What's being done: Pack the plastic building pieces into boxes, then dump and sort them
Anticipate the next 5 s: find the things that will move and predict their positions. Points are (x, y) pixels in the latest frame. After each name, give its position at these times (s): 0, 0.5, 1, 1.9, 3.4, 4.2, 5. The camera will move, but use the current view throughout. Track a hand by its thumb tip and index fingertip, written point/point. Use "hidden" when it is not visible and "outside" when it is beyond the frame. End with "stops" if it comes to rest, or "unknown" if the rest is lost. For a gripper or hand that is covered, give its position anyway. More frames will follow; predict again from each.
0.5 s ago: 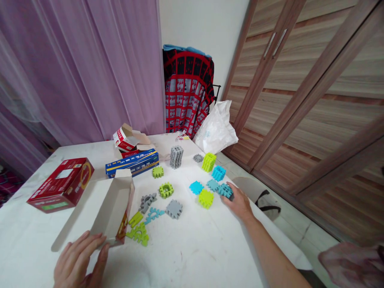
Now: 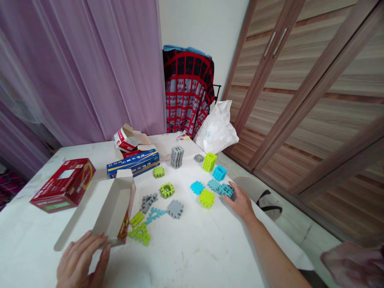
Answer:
long red cardboard box with white interior: (113, 210) (111, 211) (109, 212) (110, 212) (111, 212) (108, 214) (106, 216)
stack of teal slotted square pieces: (226, 190) (226, 192) (226, 192) (227, 192) (230, 191) (153, 191) (124, 195)
right hand: (224, 194)/(227, 182) (224, 196)/(226, 184) (224, 195)/(226, 184) (223, 195)/(226, 184) (226, 194)/(229, 184) (151, 202)/(148, 180) (134, 188)/(133, 172)

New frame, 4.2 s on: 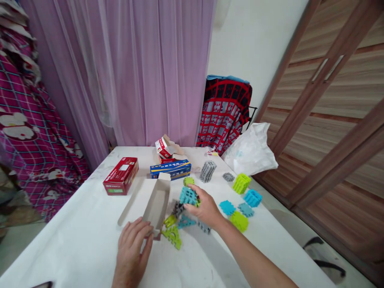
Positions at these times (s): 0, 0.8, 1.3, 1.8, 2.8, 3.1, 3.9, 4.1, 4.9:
long red cardboard box with white interior: (154, 206) (152, 208) (155, 206) (155, 206) (152, 215) (157, 207) (155, 206) (155, 206) (153, 210)
stack of teal slotted square pieces: (189, 197) (162, 194) stops
teal solid square piece: (245, 210) (245, 210) (245, 210) (241, 209) (160, 209) stops
stack of blue square frame pieces: (253, 196) (253, 196) (253, 196) (253, 196) hidden hidden (253, 196) (252, 195) (160, 198)
right hand: (187, 206)/(186, 186) (172, 189)/(173, 176) (251, 197)/(246, 197) (252, 214)/(234, 204) (165, 207)/(151, 204) (190, 184)/(175, 181) (250, 197)/(253, 189) (254, 197)/(254, 190) (157, 208)/(156, 190)

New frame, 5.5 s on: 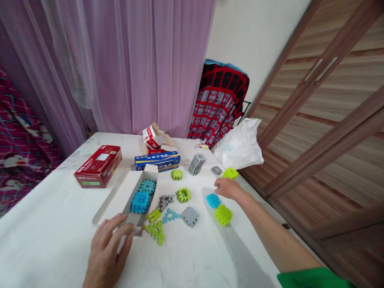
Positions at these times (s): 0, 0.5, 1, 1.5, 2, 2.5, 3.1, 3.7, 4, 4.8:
bright blue solid square piece: (213, 200) (209, 197) (162, 191) (135, 218) stops
stack of blue square frame pieces: (236, 194) (236, 194) (236, 194) (236, 194) (236, 194) (234, 191) (169, 188) (141, 192) (143, 181) (133, 189)
left hand: (127, 231)/(131, 227) (128, 231)/(131, 226) (127, 233)/(124, 222) (126, 234)/(122, 222) (128, 233)/(130, 226) (128, 231)/(129, 223) (128, 232)/(124, 219) stops
right hand: (218, 190)/(215, 186) (211, 204)/(210, 193) (163, 202)/(158, 182) (145, 201)/(144, 184) (238, 186)/(237, 188) (235, 195)/(237, 186) (169, 198)/(167, 177) (145, 205)/(147, 181) (148, 190)/(151, 172) (175, 218)/(177, 217)

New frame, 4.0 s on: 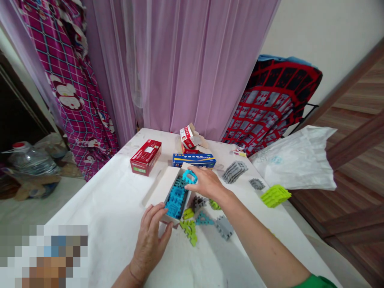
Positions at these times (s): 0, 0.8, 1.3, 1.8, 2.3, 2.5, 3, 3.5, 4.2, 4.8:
long red cardboard box with white interior: (174, 197) (176, 195) (175, 195) (175, 196) (175, 197) (164, 201) (149, 212) (145, 216) (156, 213) (156, 212)
stack of blue square frame pieces: (190, 178) (178, 214) stops
teal triangular piece: (204, 219) (203, 217) (202, 220) (181, 196) (143, 223) stops
left hand: (166, 220)/(166, 209) (166, 220)/(167, 209) (166, 221)/(169, 215) (166, 221)/(169, 215) (161, 218)/(167, 216) (148, 227)/(154, 225) (120, 246)/(126, 241) unknown
right hand: (185, 187)/(188, 169) (208, 221)/(209, 221) (211, 221)/(210, 223) (186, 195)/(186, 196) (214, 190)/(208, 191) (218, 198)/(211, 198) (185, 188)/(176, 183) (182, 192)/(173, 188) (184, 205)/(180, 200) (183, 193)/(180, 188)

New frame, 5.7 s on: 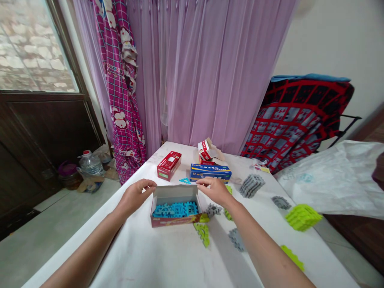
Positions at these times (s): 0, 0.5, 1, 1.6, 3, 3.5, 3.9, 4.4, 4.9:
long red cardboard box with white interior: (176, 209) (174, 212) (177, 209) (176, 209) (175, 192) (173, 154) (169, 154) stops
red and white box with brown interior: (208, 151) (208, 151) (208, 151) (208, 151) (208, 151) (208, 151) (208, 151) (210, 148) (210, 142)
left hand: (156, 187)/(156, 187) (150, 211)/(157, 205) (159, 214)/(164, 199) (159, 212)/(169, 202) (165, 190)/(171, 180) (174, 155)/(170, 149) (194, 153)/(194, 145) (214, 155)/(214, 148) (215, 145)/(212, 143)
right hand: (198, 186)/(194, 186) (199, 206)/(193, 202) (199, 209)/(193, 203) (197, 206)/(189, 199) (206, 216)/(200, 205) (229, 216)/(222, 207) (316, 201)/(310, 191) (351, 209)/(347, 200) (358, 211)/(354, 202)

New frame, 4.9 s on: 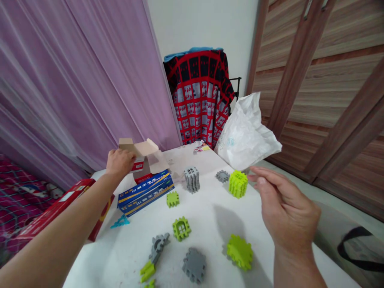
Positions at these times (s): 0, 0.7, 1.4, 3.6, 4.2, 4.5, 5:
red and white box with brown interior: (134, 155) (84, 267) (88, 287) outside outside outside outside
left hand: (135, 160)/(133, 158) outside/(95, 286) outside outside outside outside outside
right hand: (257, 181)/(252, 171) (234, 195)/(224, 186) (216, 206)/(207, 197) (127, 259)/(117, 245) (122, 255)/(112, 246) (162, 236)/(155, 228) (195, 278)/(189, 244)

